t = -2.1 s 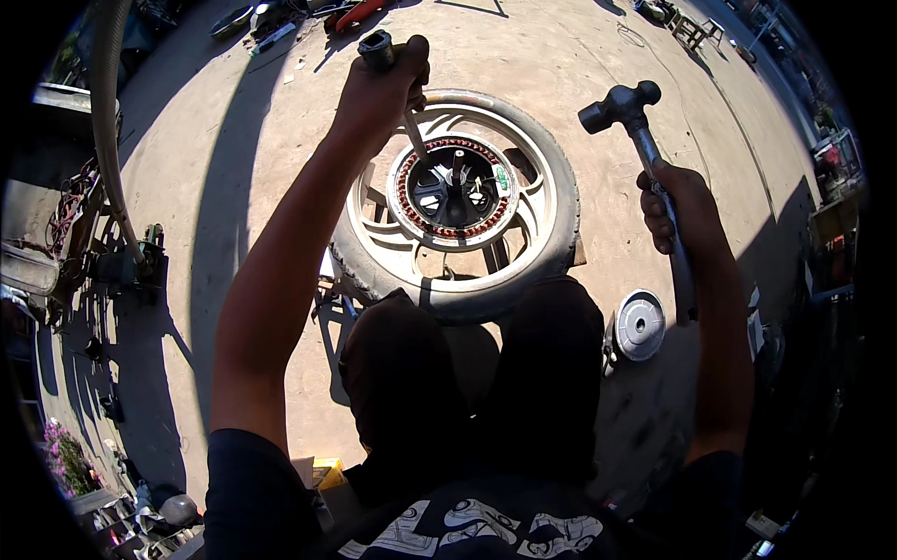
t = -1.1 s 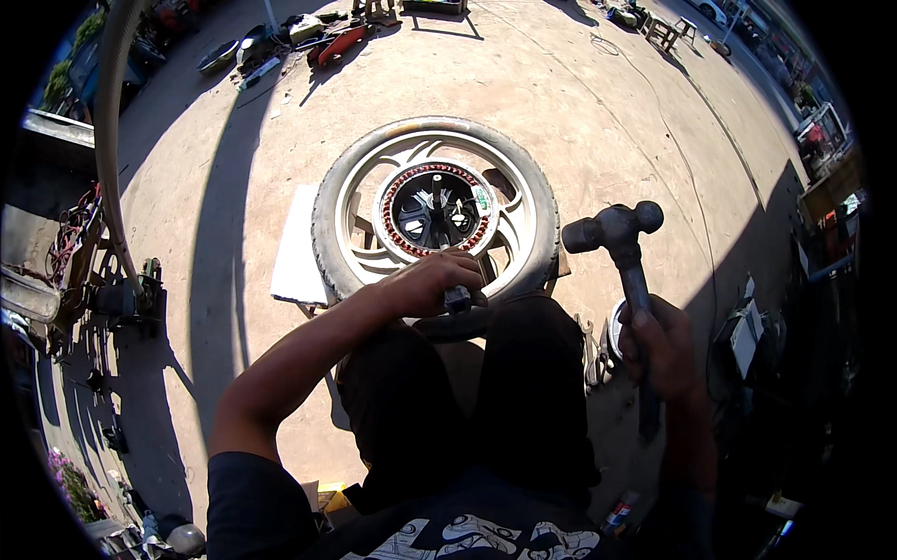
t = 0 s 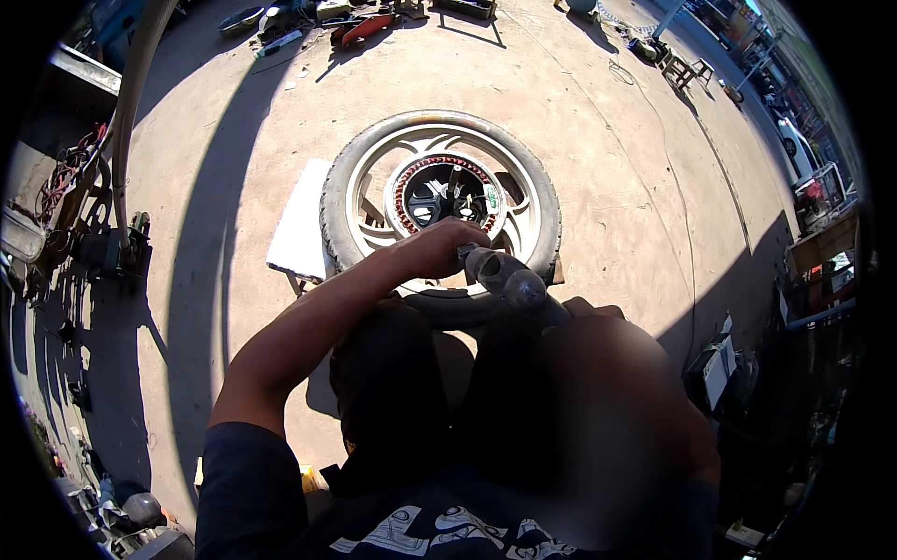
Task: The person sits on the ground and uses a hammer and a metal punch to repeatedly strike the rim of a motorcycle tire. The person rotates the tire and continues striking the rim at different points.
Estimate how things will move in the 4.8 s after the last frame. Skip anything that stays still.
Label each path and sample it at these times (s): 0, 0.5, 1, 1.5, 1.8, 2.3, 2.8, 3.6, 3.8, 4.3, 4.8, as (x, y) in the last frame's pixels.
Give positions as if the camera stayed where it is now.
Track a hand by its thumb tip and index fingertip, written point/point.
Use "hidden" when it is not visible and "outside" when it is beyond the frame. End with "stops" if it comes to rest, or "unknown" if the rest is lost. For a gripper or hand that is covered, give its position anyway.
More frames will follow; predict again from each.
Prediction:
ball-peen hammer with metal handle: (541, 302) (557, 285) (585, 285) (644, 247) (624, 231) (598, 210) (592, 203) (582, 214) (586, 231) (624, 276) (632, 391)
metal punch bar with socket end: (464, 249) (463, 241) (469, 244) (385, 198) (300, 209) (365, 204) (352, 231) (336, 245) (334, 259) (275, 342) (266, 352)
motorcycle wheel with tire and hub motor: (443, 207) (443, 207) (443, 207) (443, 207) (443, 207) (448, 208) (438, 217) (444, 226) stops
left hand: (477, 274)/(483, 262) (479, 258)/(487, 249) (484, 257)/(490, 250) (421, 161)/(420, 194) (334, 162)/(325, 188) (403, 167)/(384, 189) (387, 198)/(377, 208) (364, 229)/(347, 250) (361, 243)/(341, 266) (294, 278)/(289, 308) (278, 262)/(282, 291)
right hand: (545, 343)/(561, 327) (551, 320)/(566, 309) (582, 309)/(590, 318) (649, 256)/(634, 278) (607, 231)/(604, 235) (588, 208)/(590, 218) (581, 204)/(584, 214) (565, 213)/(573, 229) (568, 228)/(577, 245) (610, 272)/(605, 278) (623, 387)/(619, 393)

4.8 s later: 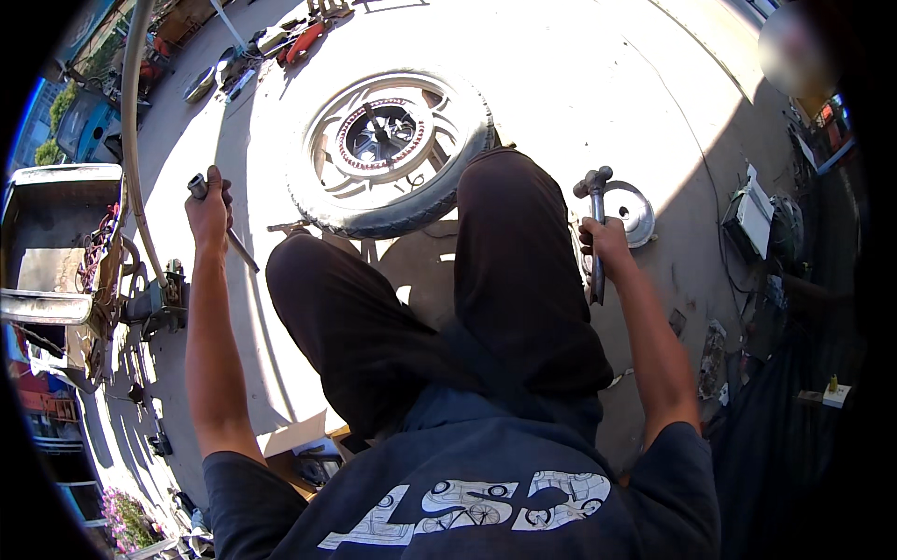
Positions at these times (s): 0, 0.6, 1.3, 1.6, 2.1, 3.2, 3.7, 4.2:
ball-peen hammer with metal handle: (598, 224) (601, 291) (623, 283) (610, 281) (601, 271) hidden hidden (376, 11)
metal punch bar with socket end: (223, 224) (279, 122) (425, 75) (418, 85) (395, 65) (331, 82) (329, 87) (328, 77)
left hand: (217, 163)/(228, 185) (254, 55)/(260, 97) (419, 36)/(417, 66) (426, 59)/(423, 81) (397, 34)/(395, 54) (332, 40)/(335, 62) stops
right hand: (584, 221)/(585, 229) (590, 307)/(595, 317) (618, 295)/(622, 303) (601, 291)/(605, 300) (588, 280)/(594, 289) (549, 274)/(547, 282) (536, 254)/(539, 263) (373, 14)/(382, 26)

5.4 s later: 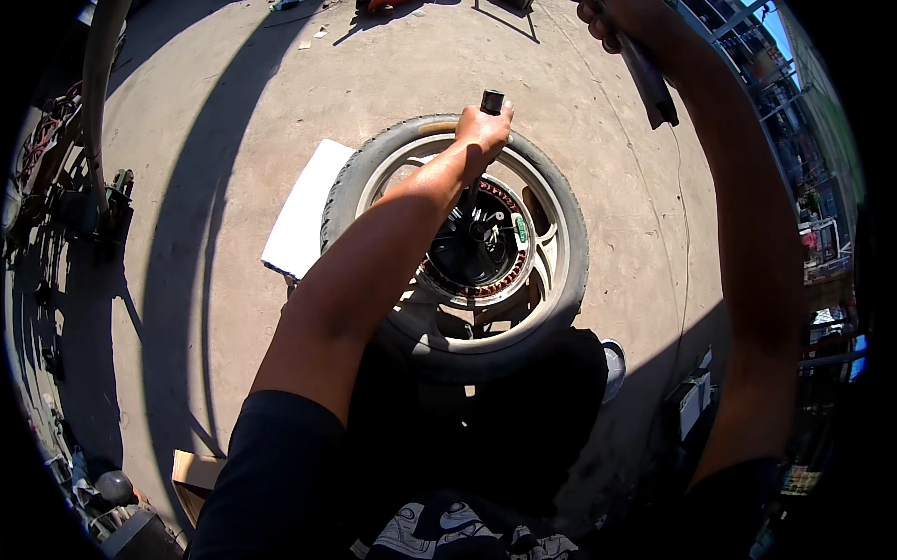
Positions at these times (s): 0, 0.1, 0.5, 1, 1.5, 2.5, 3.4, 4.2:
ball-peen hammer with metal handle: (619, 31) (574, 47) (587, 54) (560, 87) (630, 58) (709, 285) (549, 394) (514, 477)
metal punch bar with socket end: (481, 151) (474, 157) (471, 156) (463, 161) (477, 155) (462, 269) (425, 303) (410, 319)
left hand: (496, 105)/(489, 133) (504, 112)/(497, 139) (503, 113)/(493, 140) (493, 110)/(485, 133) (507, 107)/(497, 134) (495, 205)/(471, 253) (460, 296)/(447, 304) (444, 317)/(428, 328)
right hand: outside/(548, 14) (551, 26)/(563, 56) (562, 24)/(569, 51) (538, 61)/(557, 91) (572, 4)/(581, 33) (713, 267)/(687, 290) (558, 441)/(575, 425) (489, 533)/(537, 487)

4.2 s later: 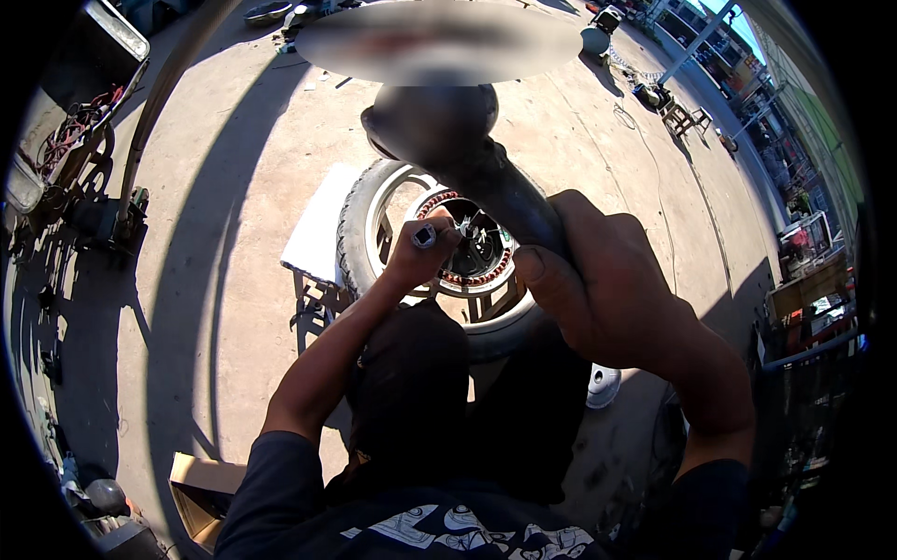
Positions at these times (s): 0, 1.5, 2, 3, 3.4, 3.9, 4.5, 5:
ball-peen hammer with metal handle: (516, 203) (512, 229) (506, 218) (663, 242) (684, 238) (668, 225) (662, 150) (667, 136)
metal punch bar with socket end: (432, 235) (444, 235) (439, 223) (531, 196) (608, 160) (577, 171) (562, 169) (553, 171)
left hand: (458, 232)/(446, 244) (473, 229)/(473, 227) (463, 223)/(463, 227) (554, 184)/(547, 203) (632, 140)/(615, 160) (602, 151)/(589, 164) (592, 157)/(579, 166) (582, 153)/(569, 162)
right hand: (509, 259)/(540, 253) (527, 251)/(549, 250) (519, 253)/(542, 252) (666, 245)/(656, 274) (687, 239)/(670, 254) (671, 223)/(658, 237) (663, 137)/(659, 155) (667, 123)/(664, 139)

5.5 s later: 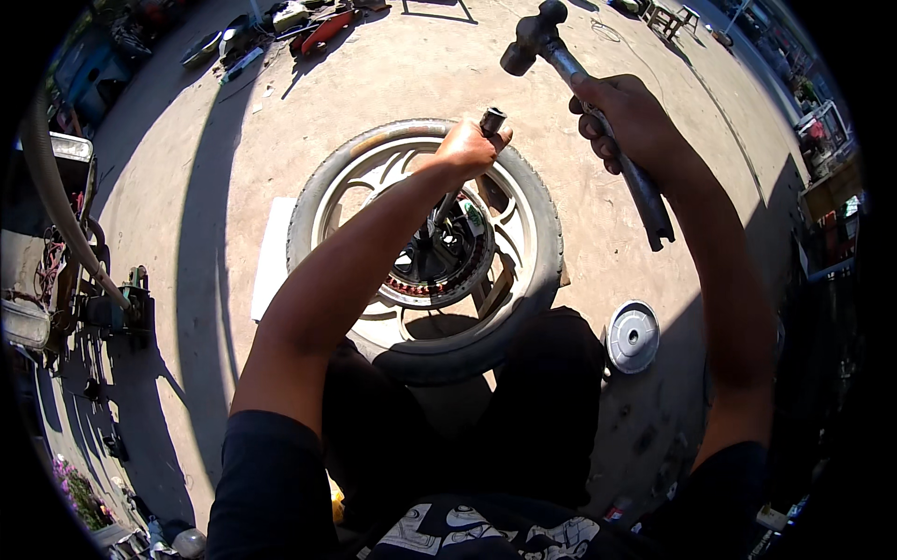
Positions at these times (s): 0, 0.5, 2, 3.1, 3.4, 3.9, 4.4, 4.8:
ball-peen hammer with metal handle: (589, 95) (593, 117) (600, 124) (587, 505) (582, 481) (559, 453) (535, 344) (532, 322)
metal punch bar with socket end: (467, 168) (465, 173) (466, 174) (453, 444) (441, 410) (437, 359) (475, 278) (475, 266)
left hand: (511, 133)/(488, 156) (515, 135)/(493, 158) (514, 138)/(489, 161) (455, 467)/(471, 471) (440, 435)/(452, 434) (448, 384)/(439, 374) (476, 309)/(475, 297) (474, 298)/(474, 285)
right hand: (575, 77)/(581, 112) (582, 90)/(588, 123) (592, 106)/(594, 139) (582, 519)/(558, 516) (573, 500)/(555, 502) (543, 473)/(535, 475) (544, 368)/(557, 351) (538, 345)/(553, 332)

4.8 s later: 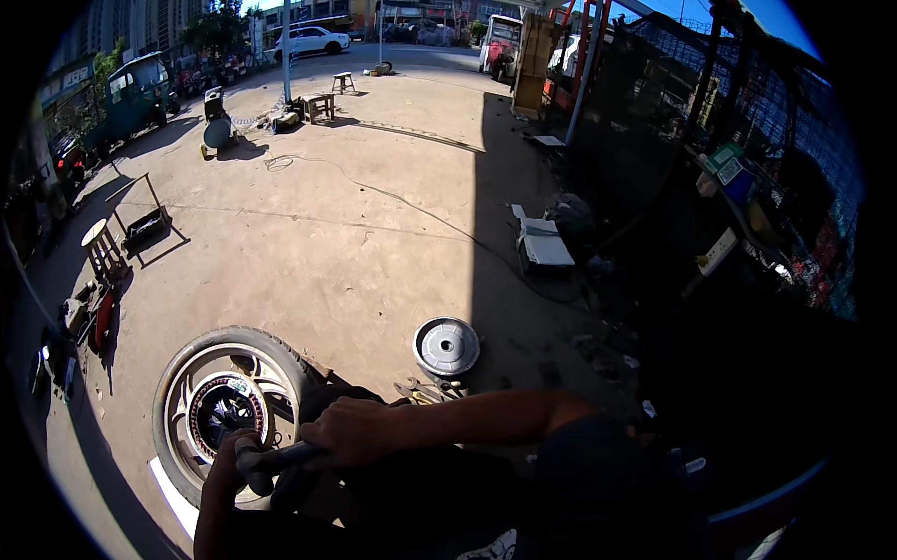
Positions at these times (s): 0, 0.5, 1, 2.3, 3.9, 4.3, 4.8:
ball-peen hammer with metal handle: (290, 455) (288, 457) (294, 462) (318, 505) (337, 557) (370, 556) (497, 559)
metal punch bar with socket end: (244, 442) (245, 446) (249, 450) (255, 482) (256, 511) (272, 512) (260, 527)
left hand: (268, 467)/(260, 457) (268, 467)/(263, 460) (273, 474)/(263, 456) (285, 511)/(275, 486) (294, 539)/(280, 511) (314, 538)/(304, 519) (279, 531)/(280, 525)
right hand: (315, 469)/(326, 444) (315, 469)/(324, 446) (320, 475)/(330, 451) (351, 522)/(364, 490) outside/(390, 534) outside/(431, 523) outside

